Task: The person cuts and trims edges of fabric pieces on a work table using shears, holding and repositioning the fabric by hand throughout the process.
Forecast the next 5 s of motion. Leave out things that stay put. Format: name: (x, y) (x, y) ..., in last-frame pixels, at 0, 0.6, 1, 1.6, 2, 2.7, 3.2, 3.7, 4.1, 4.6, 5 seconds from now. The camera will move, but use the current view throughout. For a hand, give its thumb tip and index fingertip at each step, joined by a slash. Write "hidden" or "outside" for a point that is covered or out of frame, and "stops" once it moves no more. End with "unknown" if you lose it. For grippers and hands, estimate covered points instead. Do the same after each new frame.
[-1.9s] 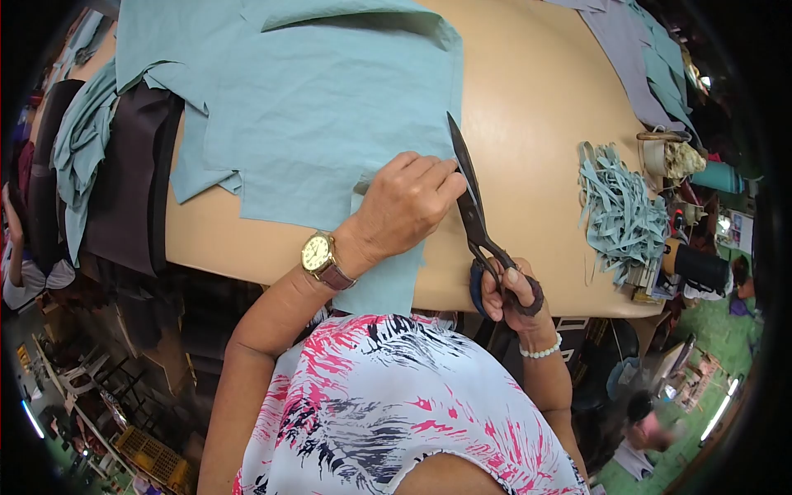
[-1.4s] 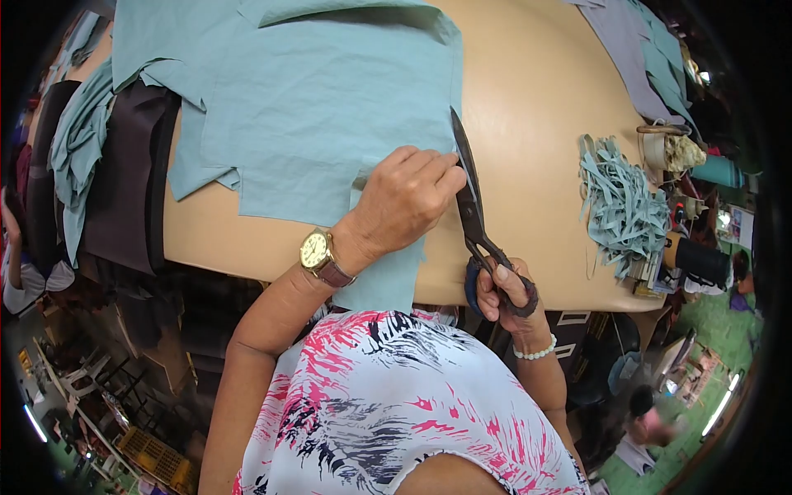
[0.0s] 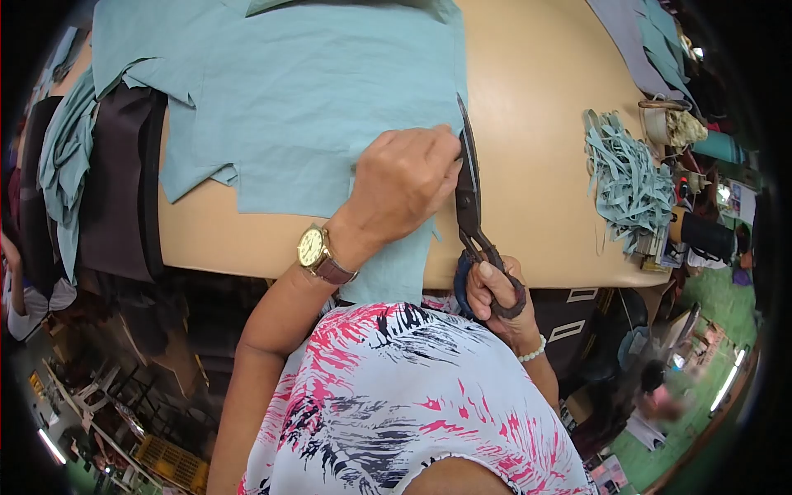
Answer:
large black tailor's shears: (469, 213) (465, 203) (465, 205) (464, 206) (468, 190) (467, 188) (466, 192) (465, 191) (467, 176) (465, 180) (499, 178)
left hand: (445, 165)/(445, 154) (443, 185)/(443, 170) (441, 181)/(441, 173) (439, 179)/(439, 171) (442, 184)/(442, 174) (439, 197)/(441, 187) (439, 197)/(441, 187) (435, 193)/(433, 186) (438, 200)/(437, 185) (432, 133)/(421, 109) (323, 31)/outside
right hand: (480, 260)/(486, 290) (478, 250)/(477, 279) (472, 251)/(474, 283) (467, 255)/(465, 283) (490, 235)/(467, 262) (485, 222)/(471, 258) (473, 227)/(467, 260) (467, 226)/(458, 251) (474, 206)/(464, 233) (465, 210)/(464, 239) (519, 249)/(536, 235)

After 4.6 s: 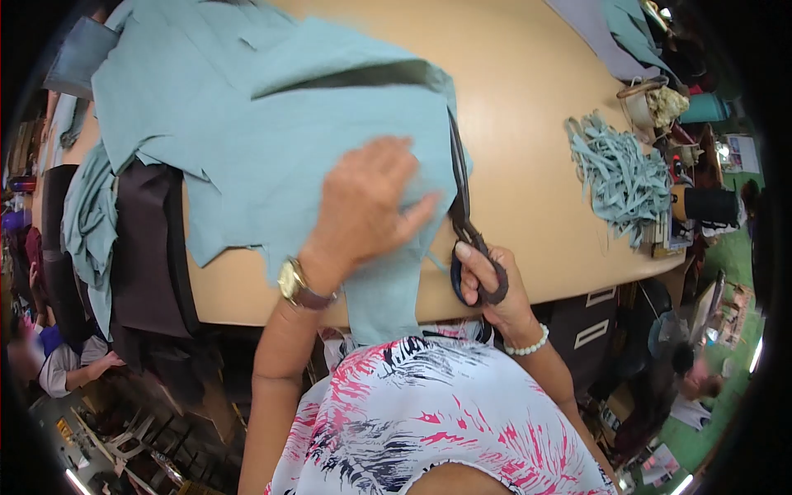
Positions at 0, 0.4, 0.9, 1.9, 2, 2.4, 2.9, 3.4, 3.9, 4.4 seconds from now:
large black tailor's shears: (462, 214) (495, 205) (569, 213) (543, 184) stops
light teal fabric piece: (356, 173) (345, 161) (338, 157) (335, 122) (337, 120) (334, 136) (380, 211) (358, 193) (320, 171) (312, 206)
left hand: (419, 185)/(405, 166) (311, 101)/(270, 69) (282, 98)/(241, 89) (290, 94)/(247, 71) (291, 93)/(250, 68) (275, 58)/(273, 60) (242, 139)/(258, 86) (209, 130)/(202, 81) (224, 166)/(194, 138) (334, 235)/(306, 173)
right hand: (460, 246)/(465, 271) (519, 269)/(534, 253) (602, 259)/(598, 253) outside/(469, 1) (450, 6)/(469, 9) (355, 27)/(339, 15) (514, 147)/(477, 116) (566, 204)/(546, 158) (361, 137)/(370, 76) (453, 204)/(456, 157)

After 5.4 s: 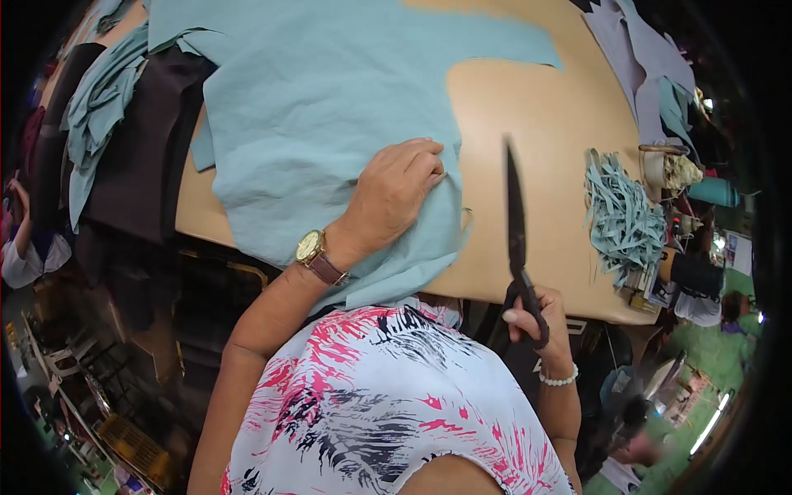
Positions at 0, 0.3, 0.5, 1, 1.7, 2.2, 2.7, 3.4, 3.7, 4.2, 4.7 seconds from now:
large black tailor's shears: (517, 251) (483, 272) (477, 254) (475, 244) (473, 248) (472, 251) (472, 249) (473, 230) (473, 237) (474, 240) (474, 232)
light teal fabric piece: (346, 136) (350, 142) (348, 144) (354, 145) (355, 149) (357, 152) (361, 148) (361, 154) stops
left hand: (436, 178)/(432, 170) (440, 184)/(438, 177) (439, 190)/(440, 180) (442, 197)/(443, 188) (441, 208)/(445, 201) (440, 210)/(447, 202) (440, 211)/(447, 203) (438, 223)/(444, 212) (436, 225)/(442, 215) stops
right hand: (504, 316)/(516, 315) (495, 338)/(495, 339) (490, 314)/(483, 318) (475, 303)/(469, 309) (476, 299)/(462, 308) (470, 300)/(466, 312) (478, 304)/(465, 312) (483, 277)/(470, 294) (482, 281)/(472, 295) (478, 283)/(475, 296) (488, 279)/(478, 295)

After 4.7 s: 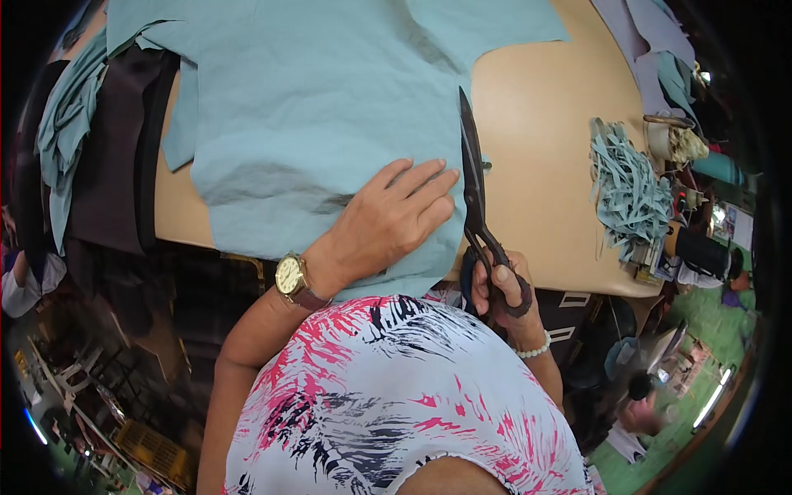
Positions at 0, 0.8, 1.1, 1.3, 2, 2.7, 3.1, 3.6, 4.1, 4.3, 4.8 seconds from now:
large black tailor's shears: (475, 210) (475, 209) (474, 212) (473, 221) (486, 201) (489, 195) (482, 229) (486, 217) (483, 207) stops
light teal fabric piece: (340, 139) (357, 131) (360, 133) (363, 133) (384, 122) (386, 118) (371, 133) (363, 152) (360, 157) stops
left hand: (431, 215)/(438, 201) (438, 226)/(444, 213) (442, 223)/(446, 213) (443, 218)/(444, 213) (412, 36)/outside (382, 199)/(386, 152) (408, 228)/(378, 214) (434, 166)/(412, 57) stops
right hand: (494, 267)/(482, 282) (477, 258)/(475, 282) (464, 262)/(468, 284) (459, 265)/(462, 289) (478, 253)/(485, 283) (497, 248)/(507, 272) (494, 285)/(505, 298) (513, 272)/(511, 292) (510, 255)/(502, 277) (498, 257)/(503, 280) (485, 262)/(499, 281)

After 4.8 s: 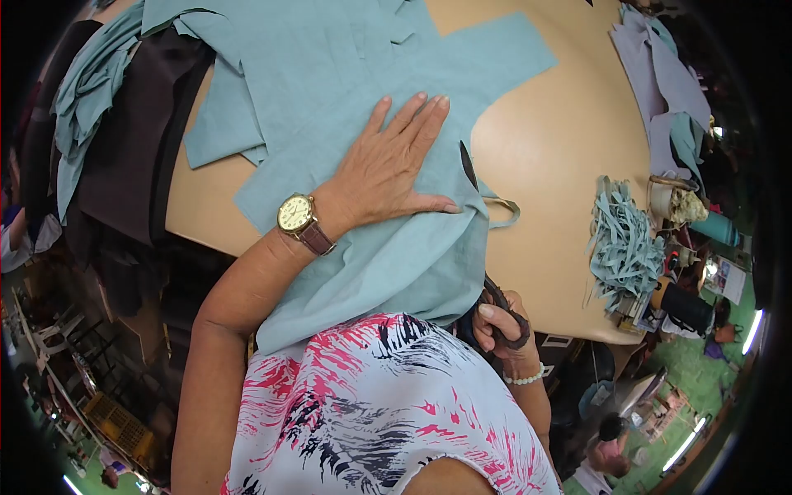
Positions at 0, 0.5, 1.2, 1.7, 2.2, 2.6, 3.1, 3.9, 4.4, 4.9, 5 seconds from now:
large black tailor's shears: (485, 257) (484, 262) (481, 251) (482, 251) (478, 262) (471, 270) (465, 273) (462, 265) (517, 213) (510, 217) (508, 217)
light teal fabric piece: (384, 196) (386, 195) (384, 193) (386, 191) (386, 199) (384, 205) (381, 208) (393, 192) (404, 154) (434, 175) (435, 178)
left hand: (451, 211)/(443, 104) (451, 211)/(444, 105) (451, 212)/(444, 103) (453, 209)/(443, 100) (453, 180)/(441, 105) (443, 175)/(444, 111) (443, 176)/(441, 111) (440, 120)/(410, 41) (478, 24)/(458, 28) (520, 72)/(515, 33) (526, 70)/(522, 32)
right hand: (482, 305)/(491, 323) (470, 312)/(483, 329) (497, 281)/(479, 304) (499, 274)/(459, 278) (469, 279)/(461, 296) (453, 286)/(461, 305) (445, 289)/(452, 307) (446, 283)/(449, 315) (506, 288)/(507, 309) (491, 283)/(491, 302) (486, 286)/(486, 301)

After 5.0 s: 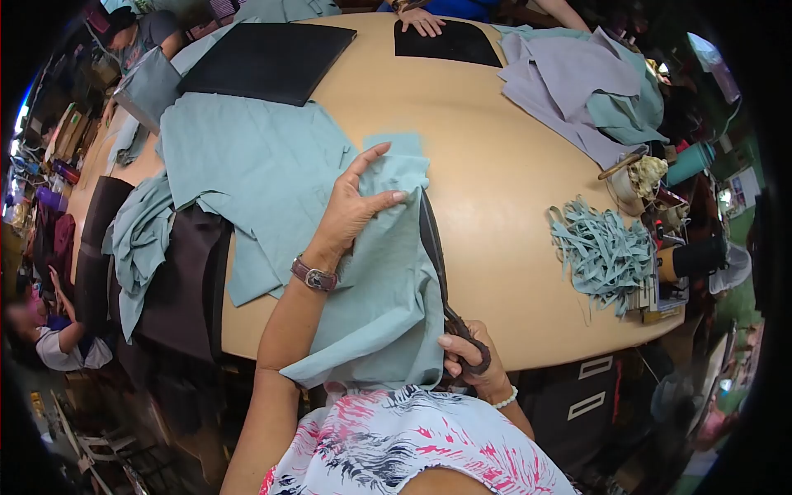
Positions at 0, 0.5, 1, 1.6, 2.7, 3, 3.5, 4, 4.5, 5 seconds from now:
large black tailor's shears: (442, 285) (432, 288) (431, 284) (428, 290) (424, 299) (424, 301) (420, 300) stops
light teal fabric piece: (377, 278) (374, 286) (378, 296) (377, 306) (377, 315) (376, 317) (374, 320) (377, 321) stops
left hand: (404, 187)/(399, 157) (404, 201)/(388, 160) (406, 222)/(392, 163) (403, 227)/(386, 175) (404, 236)/(382, 186) (404, 238)/(382, 187) (402, 239)/(381, 190) (405, 261)/(385, 206) stops
right hand: (441, 337)/(450, 349) (435, 345)/(440, 356) (442, 344)/(443, 355) (436, 348)/(439, 361) (425, 356)/(429, 367) (423, 357)/(428, 369) (424, 360)/(426, 369) (429, 344)/(422, 353) (424, 339)/(423, 355) (412, 341)/(414, 351)

